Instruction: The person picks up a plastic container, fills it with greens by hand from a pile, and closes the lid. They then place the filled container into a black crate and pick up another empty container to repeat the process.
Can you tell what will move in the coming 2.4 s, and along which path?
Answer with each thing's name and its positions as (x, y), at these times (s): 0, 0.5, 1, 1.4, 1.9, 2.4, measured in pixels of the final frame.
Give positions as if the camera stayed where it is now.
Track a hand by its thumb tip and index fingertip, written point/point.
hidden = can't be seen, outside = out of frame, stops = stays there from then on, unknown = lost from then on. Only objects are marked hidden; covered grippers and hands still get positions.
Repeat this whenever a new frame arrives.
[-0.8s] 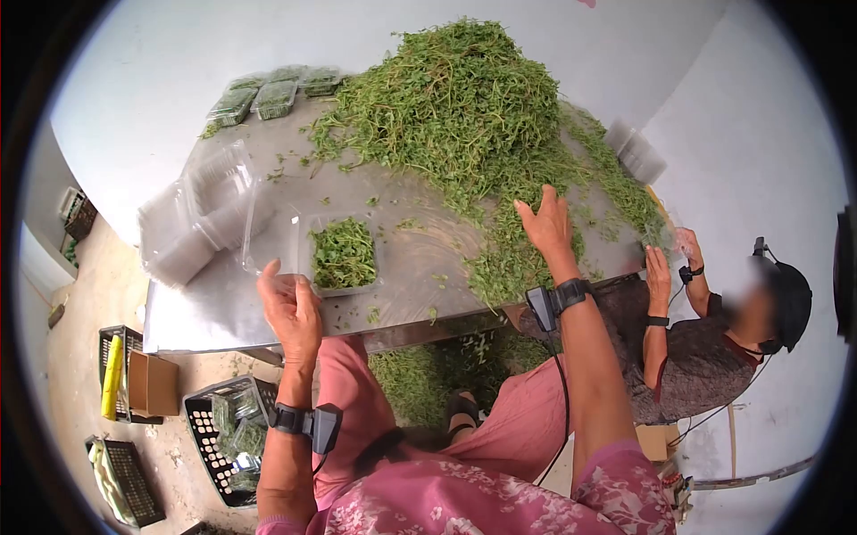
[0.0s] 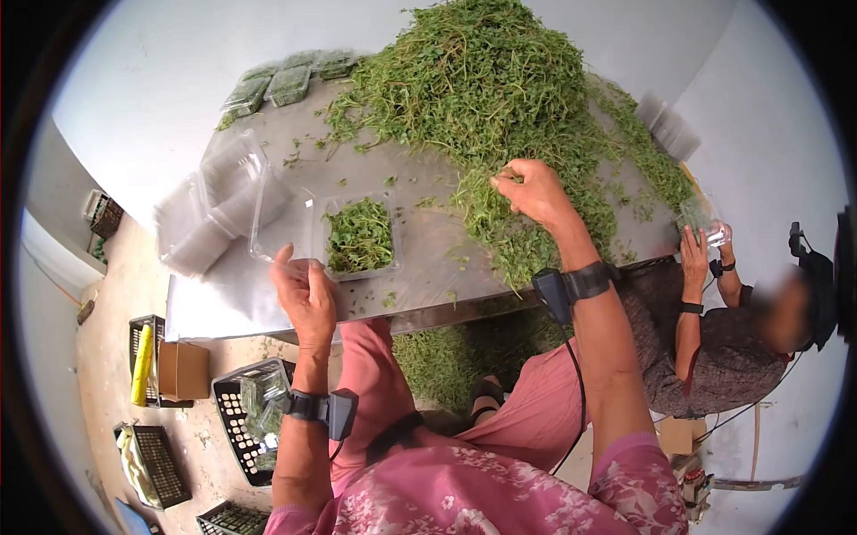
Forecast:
small bunch of green sprigs: (487, 198) (462, 209) (467, 209) (466, 211) (455, 216) (455, 192)
left hand: (313, 263)/(293, 249) (313, 263)/(292, 247) (315, 263)/(294, 247) (317, 265)/(296, 249) (318, 264)/(296, 247) (330, 267)/(302, 246)
right hand: (495, 181)/(503, 181) (482, 190)/(481, 174) (475, 206)/(479, 187) (480, 198)/(493, 198) (461, 214)/(476, 211) (456, 170)/(465, 179)

